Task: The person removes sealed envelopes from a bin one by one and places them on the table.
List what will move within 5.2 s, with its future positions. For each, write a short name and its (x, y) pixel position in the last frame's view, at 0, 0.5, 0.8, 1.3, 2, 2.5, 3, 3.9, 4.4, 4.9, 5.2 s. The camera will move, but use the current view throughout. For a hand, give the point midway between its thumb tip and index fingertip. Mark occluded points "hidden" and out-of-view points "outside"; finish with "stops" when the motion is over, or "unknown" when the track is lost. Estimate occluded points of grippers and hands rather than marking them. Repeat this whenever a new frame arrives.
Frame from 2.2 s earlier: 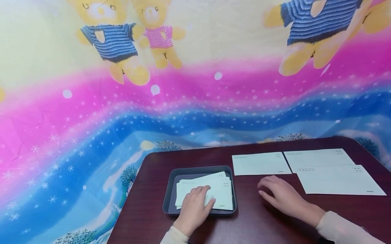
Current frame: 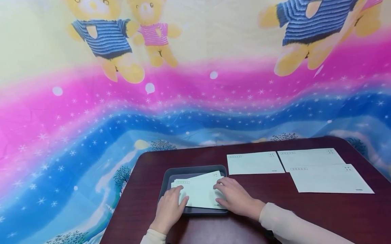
pale green envelope: (200, 193) (200, 193) (200, 193) (200, 193) (199, 189) (198, 184) (197, 180) (205, 174) (212, 171) (219, 171) (223, 172)
left hand: (187, 193) (186, 194) (185, 194) (184, 194) (182, 192) (181, 190) (182, 188) (185, 188) (188, 187) (192, 188) (194, 189)
right hand: (217, 195) (212, 193) (212, 193) (211, 186) (210, 177) (209, 173) (210, 169) (218, 162) (225, 159) (232, 159) (237, 159)

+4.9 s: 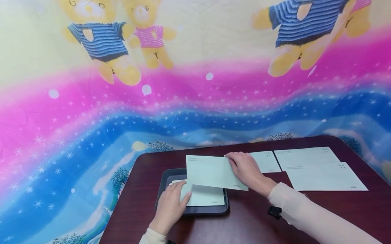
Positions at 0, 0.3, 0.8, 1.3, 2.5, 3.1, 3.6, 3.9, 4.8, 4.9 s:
pale green envelope: (216, 171) (220, 172) (229, 171) (236, 171) (253, 171) (261, 171) (261, 175) (260, 175) (257, 176) (257, 176)
left hand: (189, 188) (192, 189) (194, 190) (198, 190) (208, 190) (212, 191) (215, 191) (216, 191) (220, 187) (220, 187)
right hand: (228, 159) (233, 158) (243, 158) (250, 158) (268, 158) (276, 158) (273, 162) (272, 162) (268, 163) (267, 163)

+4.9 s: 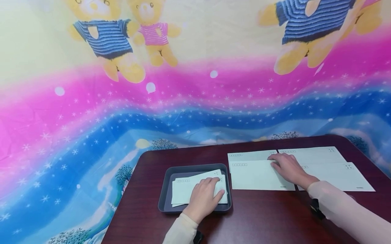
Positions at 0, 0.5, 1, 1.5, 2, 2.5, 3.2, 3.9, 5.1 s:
left hand: (223, 186) (224, 182) (224, 182) (225, 182) (223, 182) (223, 182) (217, 184) (210, 184) (198, 187)
right hand: (272, 162) (270, 162) (269, 163) (268, 164) (268, 166) (266, 165) (254, 165) (239, 172) (222, 184)

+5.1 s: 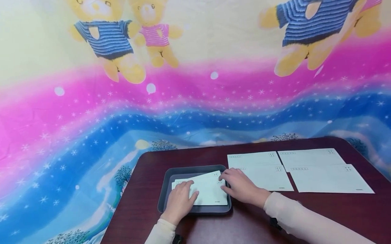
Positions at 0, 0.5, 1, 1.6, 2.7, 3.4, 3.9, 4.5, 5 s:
pale green envelope: (200, 192) (200, 192) (200, 192) (200, 192) (201, 190) (201, 187) (201, 184) (199, 180) (198, 178)
left hand: (197, 188) (193, 189) (190, 189) (190, 188) (190, 188) (189, 186) (188, 187) stops
right hand: (222, 186) (217, 189) (216, 191) (215, 191) (215, 180) (214, 174) (214, 173) (213, 170) (213, 168)

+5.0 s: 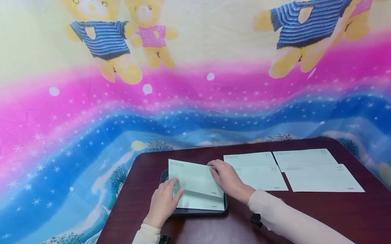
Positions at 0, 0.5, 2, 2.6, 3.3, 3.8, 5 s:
pale green envelope: (195, 178) (198, 177) (218, 179) (227, 182) (239, 184) (248, 187) (267, 191)
left hand: (182, 185) (183, 184) (191, 187) (194, 189) (200, 191) (204, 193) (211, 193)
right hand: (210, 169) (213, 167) (236, 166) (245, 169) (257, 172) (267, 173) (285, 177)

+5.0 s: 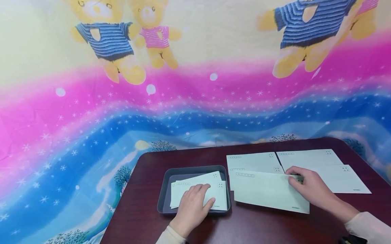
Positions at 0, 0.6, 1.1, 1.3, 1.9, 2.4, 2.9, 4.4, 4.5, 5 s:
pale green envelope: (270, 192) (280, 196) (287, 196) (289, 195) (295, 195) (302, 194) (308, 194) (328, 194) (330, 194) (333, 192)
left hand: (214, 193) (217, 194) (221, 195) (223, 195) (232, 199) (239, 204) (243, 206) (254, 211) (255, 212) (258, 214)
right hand: (289, 178) (298, 182) (306, 182) (308, 182) (313, 181) (319, 179) (326, 178) (345, 178) (347, 178) (349, 177)

